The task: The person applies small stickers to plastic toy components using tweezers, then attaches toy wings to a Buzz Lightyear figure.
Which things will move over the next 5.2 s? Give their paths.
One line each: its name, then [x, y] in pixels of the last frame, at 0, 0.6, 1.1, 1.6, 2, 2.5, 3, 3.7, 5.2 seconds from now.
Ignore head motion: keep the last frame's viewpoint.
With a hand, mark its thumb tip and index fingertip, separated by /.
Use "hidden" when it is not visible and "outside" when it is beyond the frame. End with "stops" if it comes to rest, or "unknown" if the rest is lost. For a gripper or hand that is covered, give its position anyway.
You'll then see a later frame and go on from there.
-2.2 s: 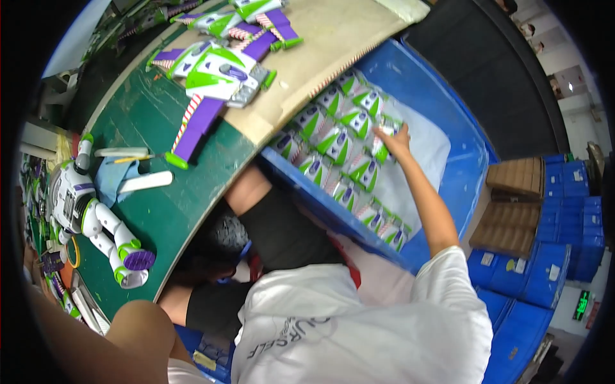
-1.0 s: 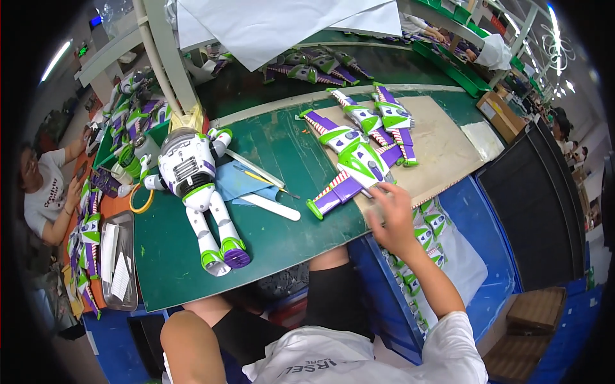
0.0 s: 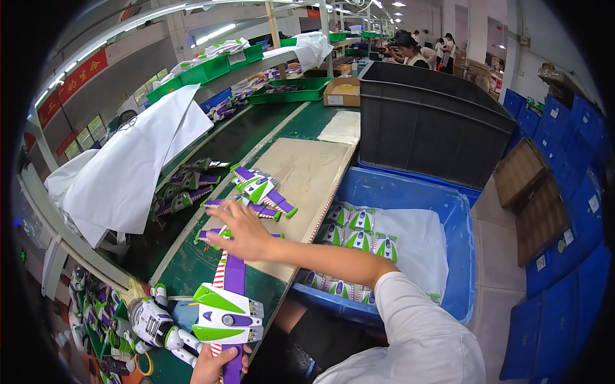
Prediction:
folding toy wing pack: [228, 316] [187, 318] [161, 325] [153, 326] [156, 322] [158, 315] [156, 316] [152, 317] [157, 328]
Buzz Lightyear figure: [159, 326] [159, 326] [159, 326] [159, 326] [172, 329] [175, 324] [174, 319] [163, 329] [163, 329]
left hand: [232, 347]/[236, 340] [136, 355]/[156, 364] [140, 363]/[147, 337] [149, 348]/[148, 336] [146, 339]/[151, 328] [150, 328]/[151, 323] [154, 329]/[152, 324] [142, 326]/[131, 315] [164, 340]/[147, 337]
right hand: [211, 237]/[215, 223] [204, 262]/[196, 250] [156, 325]/[154, 316] [144, 321]/[133, 302] [139, 315]/[130, 310] [138, 314]/[131, 304] [134, 304]/[132, 294] [133, 302]/[133, 294] [161, 301]/[154, 302]

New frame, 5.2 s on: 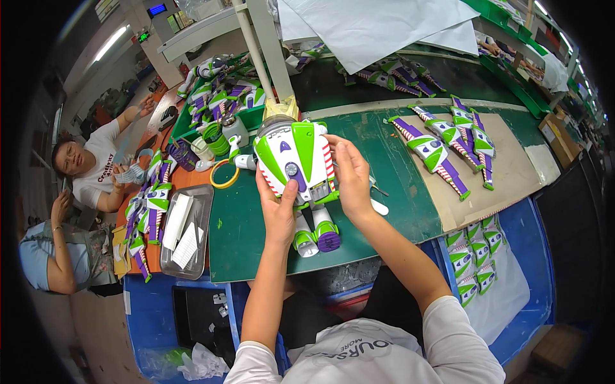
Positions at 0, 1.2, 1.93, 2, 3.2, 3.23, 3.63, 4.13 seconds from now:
folding toy wing pack: [295, 161] [499, 264] hidden hidden hidden hidden hidden hidden
folding toy wing pack: [428, 151] [428, 151] [425, 173] [425, 187] [299, 187] [300, 185] [281, 158] [296, 154]
cream flat file stick: hidden [337, 162] [337, 162] [337, 162] [337, 162] [337, 162] [337, 162] [374, 147]
left hand: [293, 179]/[266, 158] [437, 176]/[433, 180] [395, 215]/[395, 208] [379, 219]/[379, 215] [246, 191]/[281, 171] [252, 179]/[283, 164] [252, 160]/[262, 151] [269, 160]/[277, 147]
right hand: [336, 143]/[321, 137] [499, 252]/[513, 265] [502, 193]/[510, 185] [486, 168]/[489, 158] [301, 165]/[300, 147] [297, 171]/[295, 151] [345, 175]/[344, 173] [365, 137]/[365, 133]

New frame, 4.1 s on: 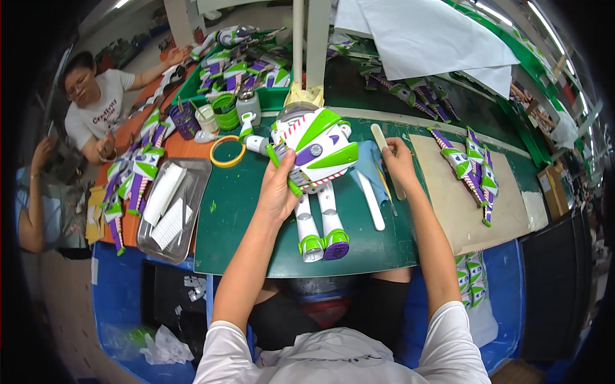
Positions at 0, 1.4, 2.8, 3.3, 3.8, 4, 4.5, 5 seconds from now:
folding toy wing pack: [315, 149] [322, 159] [315, 154] [296, 139] [306, 136] [307, 141] [310, 134] [311, 134]
cream flat file stick: [387, 158] [379, 190] [414, 168] stops
left hand: [288, 149]/[297, 136] [304, 157]/[301, 148] [279, 162]/[292, 147] [297, 155]/[283, 157] [278, 138]/[276, 142] [281, 140]/[277, 139] [272, 144]/[272, 138] [290, 128]/[287, 110]
right hand: [381, 147]/[381, 142] [360, 193]/[342, 181] [355, 171]/[359, 140] [299, 126]/[301, 102] [297, 113]/[294, 99] [300, 114]/[300, 101] [299, 107]/[305, 101] [301, 105]/[302, 97]

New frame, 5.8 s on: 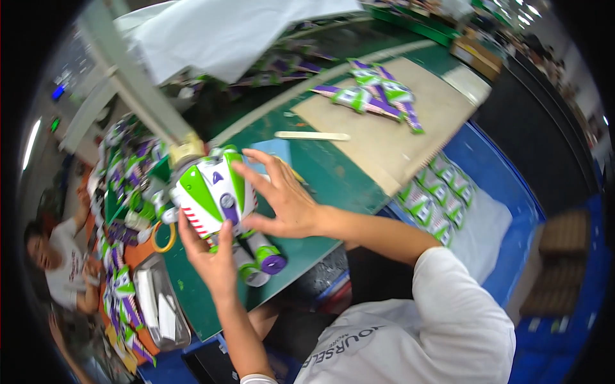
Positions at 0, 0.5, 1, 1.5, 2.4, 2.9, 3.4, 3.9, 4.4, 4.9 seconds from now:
folding toy wing pack: [215, 195] [415, 229] [453, 251] hidden hidden hidden hidden hidden hidden hidden
folding toy wing pack: [355, 98] [355, 98] [355, 98] [355, 98] [304, 165] [257, 223] [185, 223] [205, 222] [207, 190] [213, 182]
Buzz Lightyear figure: [226, 211] [226, 211] [226, 211] [226, 211] [226, 211] [226, 211] [226, 211] [226, 211] [221, 204] [225, 199]
left hand: [226, 220]/[185, 205] [412, 239]/[403, 196] [375, 205]/[363, 179] [372, 180]/[365, 171] [246, 217]/[252, 223] [168, 243]/[191, 259] [157, 264]/[178, 229] [180, 248]/[188, 226] [182, 211]/[189, 201] [189, 200]/[194, 196]
right hand: [247, 219]/[235, 166] [416, 252]/[409, 226] [446, 242]/[468, 245] [396, 121]/[400, 99] [344, 97]/[351, 117] [249, 231]/[230, 206] [194, 241]/[180, 210] [204, 226]/[186, 192] [182, 182]/[174, 169] [183, 170]/[181, 158]

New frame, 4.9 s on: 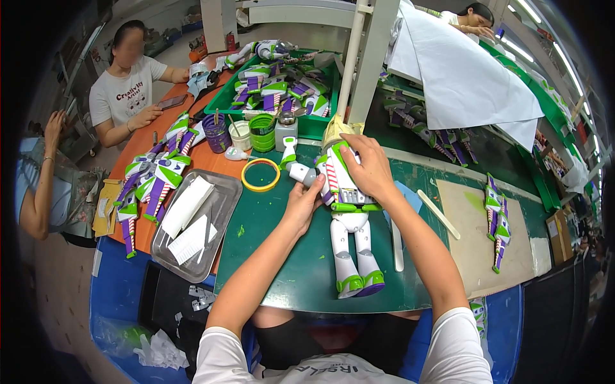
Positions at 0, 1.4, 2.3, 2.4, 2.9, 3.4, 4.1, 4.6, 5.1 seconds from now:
folding toy wing pack: [347, 179] [339, 171] [468, 313] [480, 331] [452, 358] hidden hidden hidden hidden
folding toy wing pack: [503, 229] [503, 229] [503, 229] [503, 229] [503, 229] [498, 235] [445, 246] [394, 253] [346, 198]
left hand: [319, 174]/[319, 172] [328, 174]/[307, 158] [439, 310]/[449, 272] [431, 297]/[441, 267] [416, 286]/[422, 269] [469, 249]/[464, 251] [381, 206]/[369, 227] [326, 202]/[355, 208] [302, 194]/[322, 180]
right hand: [343, 149]/[345, 136] [368, 170]/[372, 155] [451, 324]/[488, 306] [469, 331]/[488, 332] [456, 347]/[462, 360] [472, 249]/[492, 239] [486, 231]/[473, 237] [392, 248]/[388, 222] [349, 190]/[361, 159]

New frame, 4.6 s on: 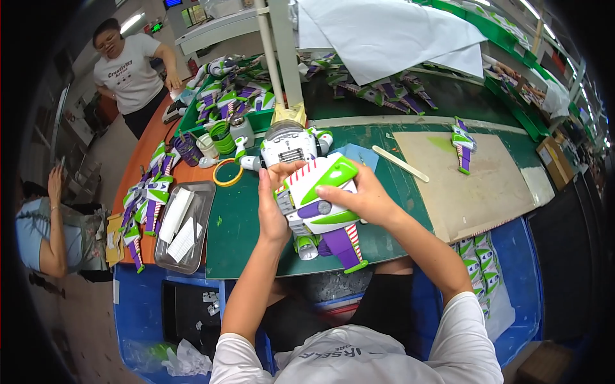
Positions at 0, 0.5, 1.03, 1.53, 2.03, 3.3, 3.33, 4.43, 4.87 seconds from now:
folding toy wing pack: [320, 195] [284, 165] [289, 147] [291, 147] [291, 146] [305, 168] [312, 173] [461, 345] [461, 347]
Buzz Lightyear figure: [291, 158] [291, 158] [305, 167] [303, 168] [298, 179] [298, 179] [298, 179] [293, 155] [294, 160]
left hand: [258, 169]/[290, 170] [254, 174]/[271, 159] [277, 160]/[275, 155] [276, 162]/[274, 155] [277, 147]/[265, 126] [298, 185]/[271, 155] [301, 193]/[275, 158] [289, 172]/[282, 145] [296, 185]/[288, 155]
right hand: [321, 192]/[319, 173] [288, 158]/[294, 131] [283, 130]/[284, 118] [284, 126]/[288, 116] [287, 124]/[291, 117] [322, 204]/[324, 153] [326, 225]/[325, 166] [459, 330]/[473, 342] [465, 332]/[473, 344]

